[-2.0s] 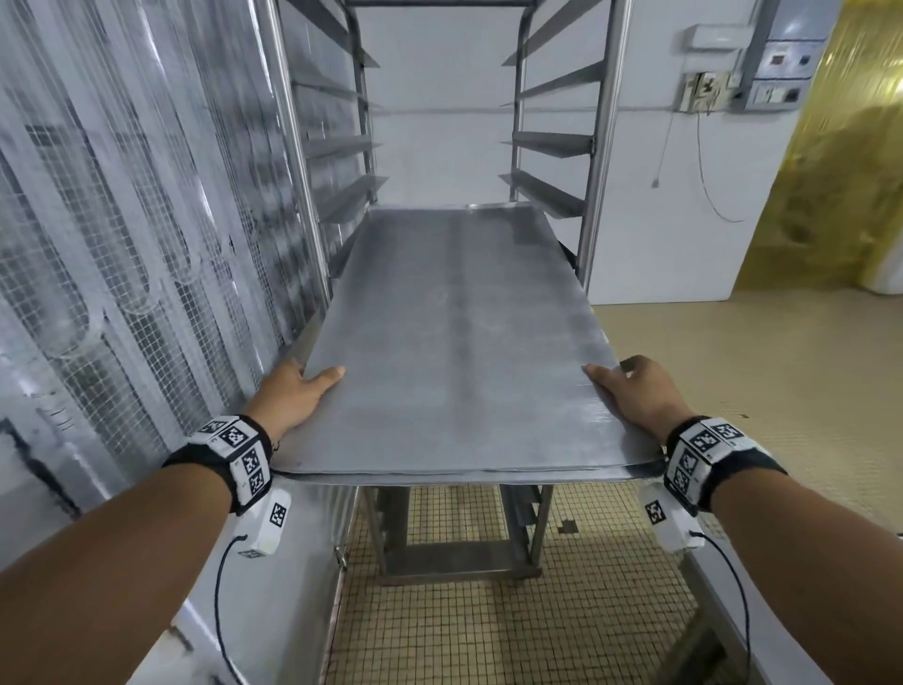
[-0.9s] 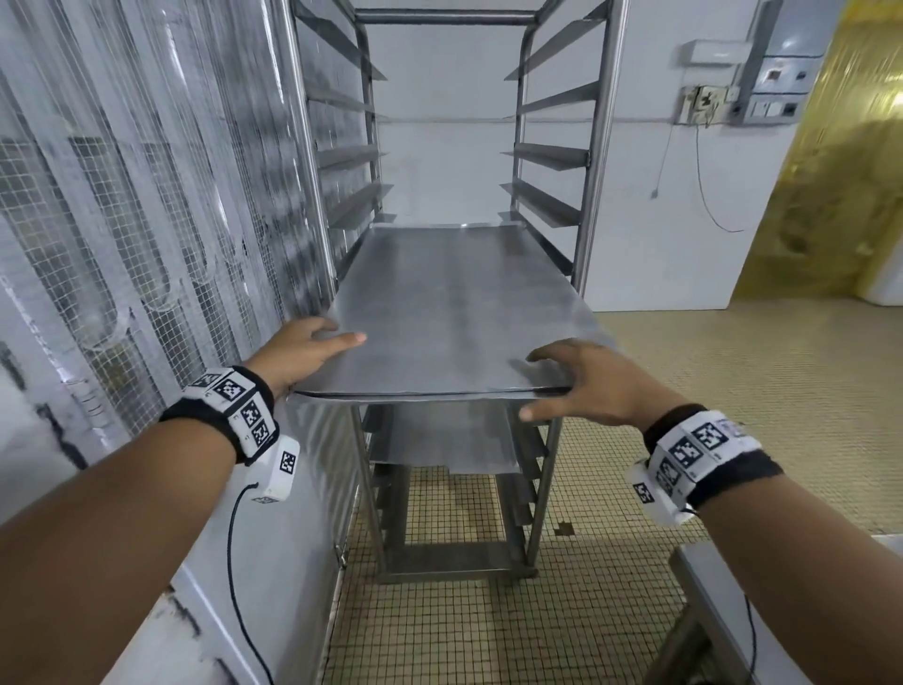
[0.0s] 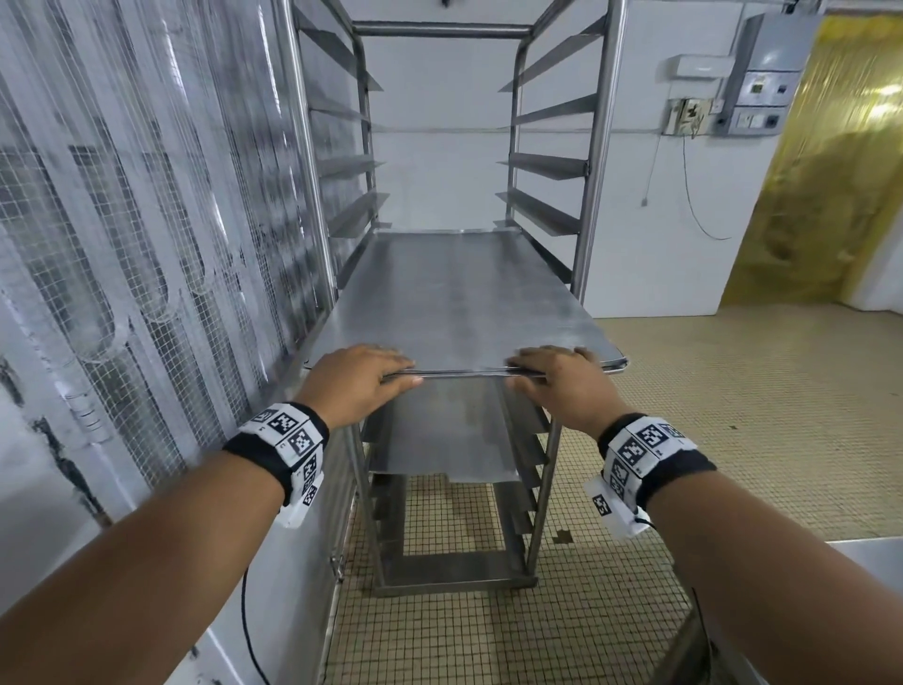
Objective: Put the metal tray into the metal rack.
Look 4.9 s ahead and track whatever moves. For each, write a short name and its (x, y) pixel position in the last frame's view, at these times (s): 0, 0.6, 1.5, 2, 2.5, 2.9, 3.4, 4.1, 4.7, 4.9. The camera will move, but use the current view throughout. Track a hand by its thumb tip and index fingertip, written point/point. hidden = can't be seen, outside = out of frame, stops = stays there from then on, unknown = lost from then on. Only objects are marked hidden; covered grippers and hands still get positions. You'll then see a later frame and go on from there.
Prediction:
flat metal tray: (456, 288) (452, 268) (454, 246) (455, 236) (453, 233) (453, 230) (451, 227) (451, 227) (452, 219) (453, 217)
tall metal tray rack: (451, 291) (451, 291) (451, 291) (451, 291) (451, 291) (451, 291) (447, 273) stops
left hand: (421, 380)/(414, 367) (421, 344)/(412, 334) (426, 305)/(416, 301) (430, 287)/(419, 284) (430, 281)/(420, 278) (414, 262)/(406, 274) (342, 195)/(297, 181) (325, 193)/(303, 191) (332, 192)/(314, 198) (334, 191)/(314, 196)
right hand: (509, 377)/(508, 360) (499, 340)/(499, 332) (489, 300)/(490, 299) (484, 285)/(487, 284) (483, 280)/(486, 278) (499, 274)/(504, 275) (573, 202)/(601, 193) (584, 202)/(596, 216) (576, 197)/(585, 217) (575, 197)/(583, 216)

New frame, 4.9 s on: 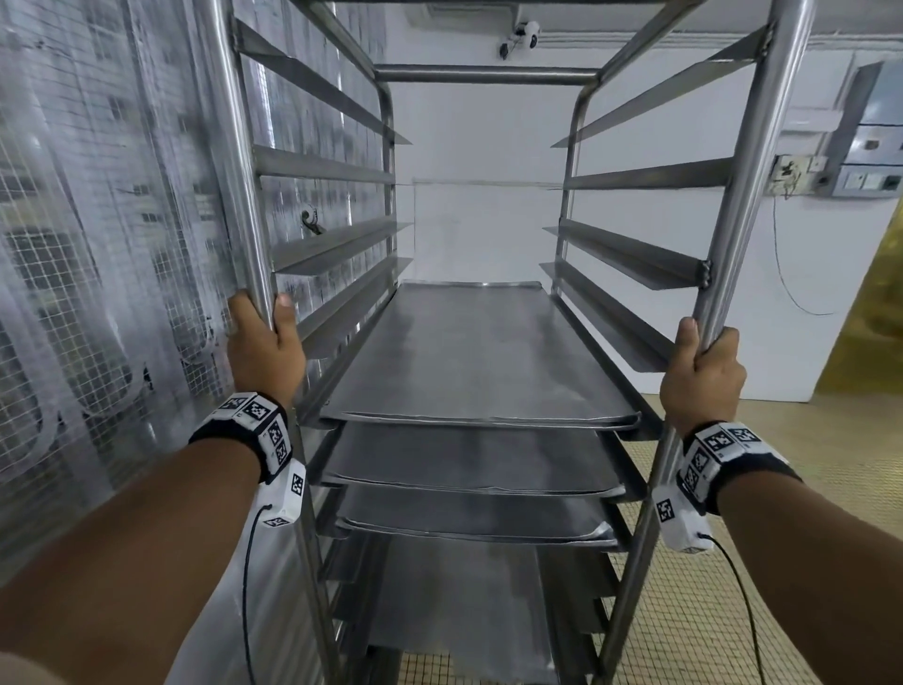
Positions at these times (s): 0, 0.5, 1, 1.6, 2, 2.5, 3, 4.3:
flat metal tray: (474, 342) (473, 321) (466, 299) (488, 284) (510, 276) (520, 268) (515, 258) (514, 238)
tall metal tray rack: (474, 364) (472, 347) (470, 325) (489, 309) (505, 300) (512, 291) (509, 280) (508, 256)
left hand: (277, 296)/(252, 298) (302, 285)/(278, 289) (326, 267)/(313, 271) (368, 256)/(354, 259) (404, 252)/(388, 256) (424, 247)/(408, 250) (431, 240)/(415, 241) (454, 225)/(441, 229)
right hand: (695, 323)/(703, 352) (661, 308)/(671, 330) (626, 291)/(636, 312) (626, 278)/(635, 295) (633, 268)/(640, 283) (630, 259)/(636, 273) (612, 250)/(617, 263) (577, 233)/(582, 242)

